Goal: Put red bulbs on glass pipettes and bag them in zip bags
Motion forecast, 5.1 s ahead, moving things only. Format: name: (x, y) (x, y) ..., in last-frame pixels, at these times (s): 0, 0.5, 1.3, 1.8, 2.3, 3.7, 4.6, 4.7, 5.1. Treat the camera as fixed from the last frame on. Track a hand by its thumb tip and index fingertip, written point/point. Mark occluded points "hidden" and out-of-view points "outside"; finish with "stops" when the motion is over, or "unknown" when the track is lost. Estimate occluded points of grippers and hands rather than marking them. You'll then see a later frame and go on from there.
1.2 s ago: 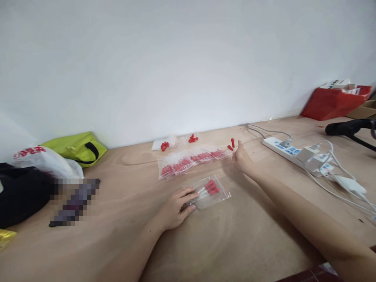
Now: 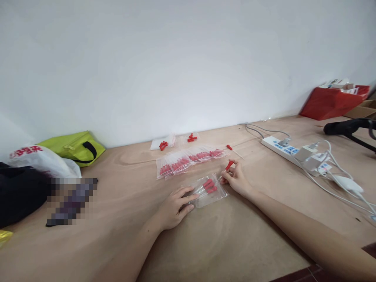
zip bag of red-bulb pipettes: (207, 191) (208, 191) (207, 191) (207, 190) (207, 190) (203, 193) (205, 185) (206, 183) (204, 179)
glass pipette with red bulb: (227, 170) (216, 182) hidden hidden hidden hidden hidden hidden hidden
glass pipette with red bulb: (234, 151) (234, 151) (233, 151) (239, 147) (228, 169) hidden hidden hidden hidden
left hand: (192, 206)/(200, 197) (192, 206)/(200, 197) (191, 205)/(200, 197) (191, 205)/(199, 195) (191, 205)/(199, 194) (184, 194)/(194, 187) (211, 207)/(208, 190) (207, 204)/(209, 195) (198, 198)/(201, 198)
right hand: (221, 172)/(228, 163) (219, 174)/(223, 174) (229, 160)/(230, 159) (234, 153)/(241, 140) (223, 169)/(231, 161) (212, 185)/(214, 181) (221, 202)/(214, 185) (221, 199)/(215, 189) (218, 192)/(213, 193)

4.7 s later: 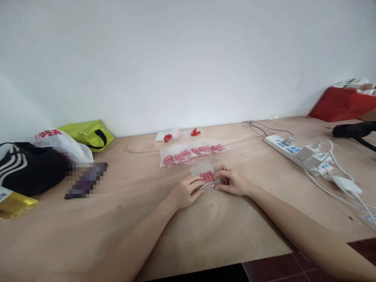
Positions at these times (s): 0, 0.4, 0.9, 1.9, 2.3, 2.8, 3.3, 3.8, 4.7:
zip bag of red-bulb pipettes: (204, 174) (203, 170) (202, 168) (202, 168) (202, 166) (202, 168) (201, 168) (192, 176) (146, 162)
zip bag of red-bulb pipettes: (217, 146) (217, 146) (217, 146) (217, 146) (217, 146) (217, 146) (217, 146) (217, 146) (220, 162)
left hand: (204, 192)/(207, 184) (196, 187)/(199, 187) (193, 179)/(198, 180) (194, 180)/(196, 180) (196, 180)/(198, 180) (194, 180)/(197, 182) (192, 182)/(193, 181) (192, 193)/(200, 184) (160, 178)/(167, 174)
right hand: (217, 189)/(213, 180) (216, 183)/(211, 183) (218, 181)/(212, 178) (213, 177)/(211, 177) (199, 179)/(199, 180) (206, 176)/(206, 177) (214, 174)/(216, 176) (214, 171)/(217, 170) (220, 174)/(218, 176)

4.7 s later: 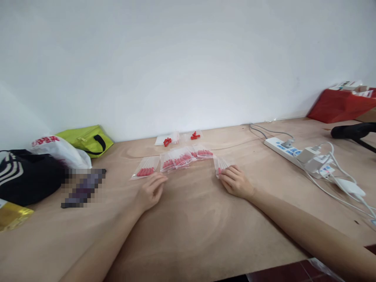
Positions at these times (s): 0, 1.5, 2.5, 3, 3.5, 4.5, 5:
zip bag of red-bulb pipettes: (222, 166) (207, 170) (206, 168) (205, 168) (203, 169) (164, 183) (149, 168)
left hand: (161, 184)/(168, 179) (200, 182)/(202, 184) (199, 180)/(201, 181) (199, 180)/(201, 181) (194, 180)/(197, 182) (165, 188)/(166, 184) (142, 166)/(137, 161)
right hand: (222, 179)/(219, 180) (217, 179)/(219, 180) (203, 179)/(205, 181) (204, 178)/(205, 181) (217, 173)/(216, 175) (218, 164)/(215, 160) (208, 157)/(204, 157)

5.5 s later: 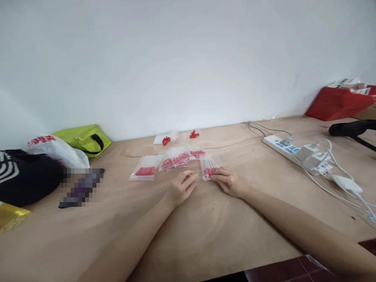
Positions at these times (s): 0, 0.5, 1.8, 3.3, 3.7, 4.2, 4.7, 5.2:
zip bag of red-bulb pipettes: (210, 168) (211, 170) (209, 166) (228, 150) (225, 148) stops
zip bag of red-bulb pipettes: (198, 153) (198, 153) (198, 153) (198, 153) (198, 153) (207, 162) stops
left hand: (193, 184)/(198, 178) (203, 182)/(204, 184) (204, 178)/(202, 181) (182, 165)/(184, 158) (183, 165)/(186, 159) (197, 172)/(201, 169) (199, 173)/(201, 175) (201, 175)/(200, 177)
right hand: (216, 180)/(209, 180) (217, 185)/(214, 182) (207, 176)/(209, 179) (236, 156)/(232, 157) (212, 158)/(210, 152) (211, 170)/(210, 172) (219, 169)/(218, 171) (217, 169)/(216, 171)

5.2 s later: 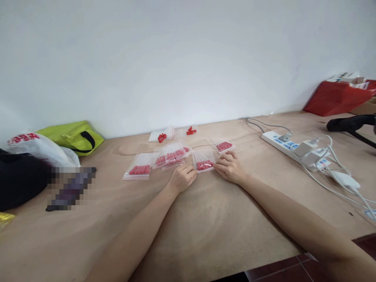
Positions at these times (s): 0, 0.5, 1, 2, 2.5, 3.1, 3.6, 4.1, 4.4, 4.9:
zip bag of red-bulb pipettes: (203, 161) (203, 162) (204, 162) (220, 145) stops
zip bag of red-bulb pipettes: (179, 151) (179, 151) (179, 151) (179, 151) (179, 153) (202, 159) stops
left hand: (198, 173)/(197, 175) (200, 173)/(199, 175) (198, 173)/(197, 176) (174, 162)/(177, 157) (176, 162)/(182, 160) (193, 170)/(195, 170) (192, 170)/(193, 171) (193, 170)/(195, 170) (193, 169)/(195, 170) (189, 169)/(192, 170)
right hand: (214, 167)/(213, 168) (203, 172)/(203, 174) (219, 167)/(218, 169) (233, 151)/(226, 147) (211, 164)/(206, 160) (213, 167)/(211, 168) (215, 165)/(215, 169) (197, 169)/(198, 171) (197, 169)/(199, 171) (203, 167)/(202, 168)

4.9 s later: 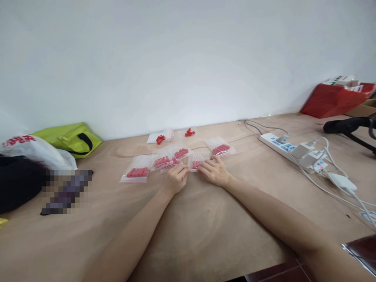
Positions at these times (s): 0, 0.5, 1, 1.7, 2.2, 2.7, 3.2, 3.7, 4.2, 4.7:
zip bag of red-bulb pipettes: (199, 161) (196, 161) (193, 162) (194, 161) (202, 155) (220, 146) stops
zip bag of red-bulb pipettes: (180, 153) (180, 153) (180, 153) (180, 153) (180, 153) (183, 153) (195, 167) (195, 166) stops
left hand: (187, 171)/(191, 172) (194, 171)/(196, 170) (191, 170)/(192, 171) (188, 170)/(183, 173) (185, 165)/(185, 160) (189, 159)/(187, 155) (194, 181)/(195, 169) (189, 176)/(194, 174) (185, 173)/(189, 176) (186, 173)/(187, 177)
right hand: (202, 169)/(200, 170) (200, 169)/(199, 171) (203, 170)/(199, 171) (210, 167)/(205, 169) (204, 164)/(207, 161) (225, 145)/(226, 149) (213, 165)/(214, 161) (206, 177)/(204, 174) (208, 171)/(208, 174) (209, 170)/(210, 173)

